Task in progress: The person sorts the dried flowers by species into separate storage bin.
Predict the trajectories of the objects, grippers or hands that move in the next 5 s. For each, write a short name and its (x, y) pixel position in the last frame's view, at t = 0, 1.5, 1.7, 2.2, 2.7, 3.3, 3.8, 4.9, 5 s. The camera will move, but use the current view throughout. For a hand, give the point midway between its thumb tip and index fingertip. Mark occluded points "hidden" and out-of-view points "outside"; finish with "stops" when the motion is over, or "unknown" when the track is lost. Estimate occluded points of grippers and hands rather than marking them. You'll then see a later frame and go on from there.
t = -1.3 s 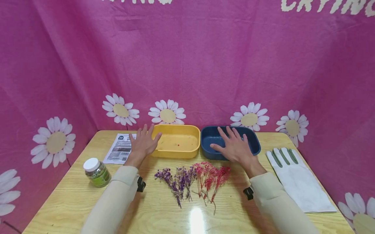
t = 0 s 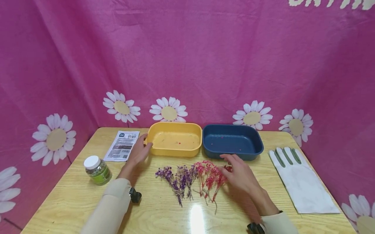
red dried flower sprig: (220, 179) (223, 174) (222, 173) (224, 171) (225, 165) (217, 151) (203, 139) (187, 129) (186, 128)
right hand: (220, 160) (224, 176) (221, 177) (226, 174) (228, 168) (221, 156) (207, 146) (193, 134) (192, 133)

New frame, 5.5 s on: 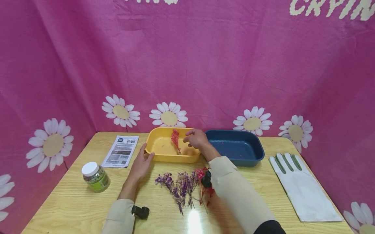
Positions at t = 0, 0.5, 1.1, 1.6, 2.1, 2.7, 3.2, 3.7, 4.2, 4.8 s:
small red dried flower sprig: (211, 190) (211, 190) (211, 190) (211, 190) (211, 190) (211, 190) (211, 190) (210, 189) (215, 186) (219, 186)
right hand: (187, 137) (192, 137) (198, 140) (203, 149) (208, 160) (215, 173) (215, 181) (212, 185) (220, 181) (222, 184)

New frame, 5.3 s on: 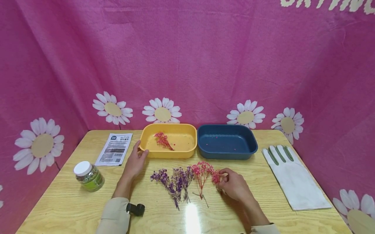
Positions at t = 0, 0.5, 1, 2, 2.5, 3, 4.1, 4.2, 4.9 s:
small red dried flower sprig: (216, 178) (217, 173) (216, 164) (189, 140) (182, 137) (179, 142) stops
right hand: (219, 176) (220, 171) (219, 164) (192, 140) (185, 135) (183, 134) (191, 146) (191, 147) (197, 160)

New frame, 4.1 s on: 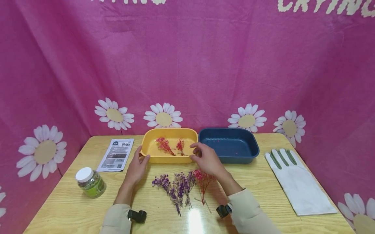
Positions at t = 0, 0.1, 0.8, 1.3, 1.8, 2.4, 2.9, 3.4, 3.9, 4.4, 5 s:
branching red dried flower sprig: (202, 178) (202, 178) (202, 178) (202, 178) (203, 177) (204, 176) (205, 176) (206, 177) (206, 174) (201, 166) (193, 143)
right hand: (192, 150) (192, 151) (198, 164) (202, 174) (203, 182) (207, 182) (209, 181) (207, 179) (214, 179) (208, 170) (198, 149)

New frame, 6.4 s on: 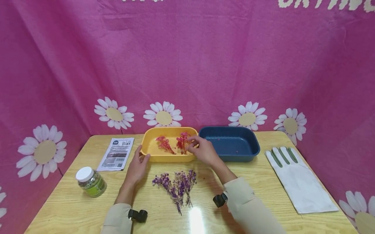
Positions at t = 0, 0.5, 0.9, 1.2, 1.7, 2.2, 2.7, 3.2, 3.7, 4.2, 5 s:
right hand: (189, 143) (191, 156) (199, 161) (209, 159) (230, 149) (243, 146) (250, 146) (253, 147) stops

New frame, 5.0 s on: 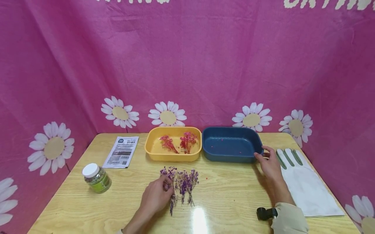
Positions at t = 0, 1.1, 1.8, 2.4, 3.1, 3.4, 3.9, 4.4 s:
purple dried flower sprig: (171, 182) (182, 165) (205, 148) (211, 137) (217, 139) (218, 144) stops
left hand: (175, 184) (185, 169) (206, 151) (212, 139) (216, 133) (216, 135) (208, 142) (196, 152)

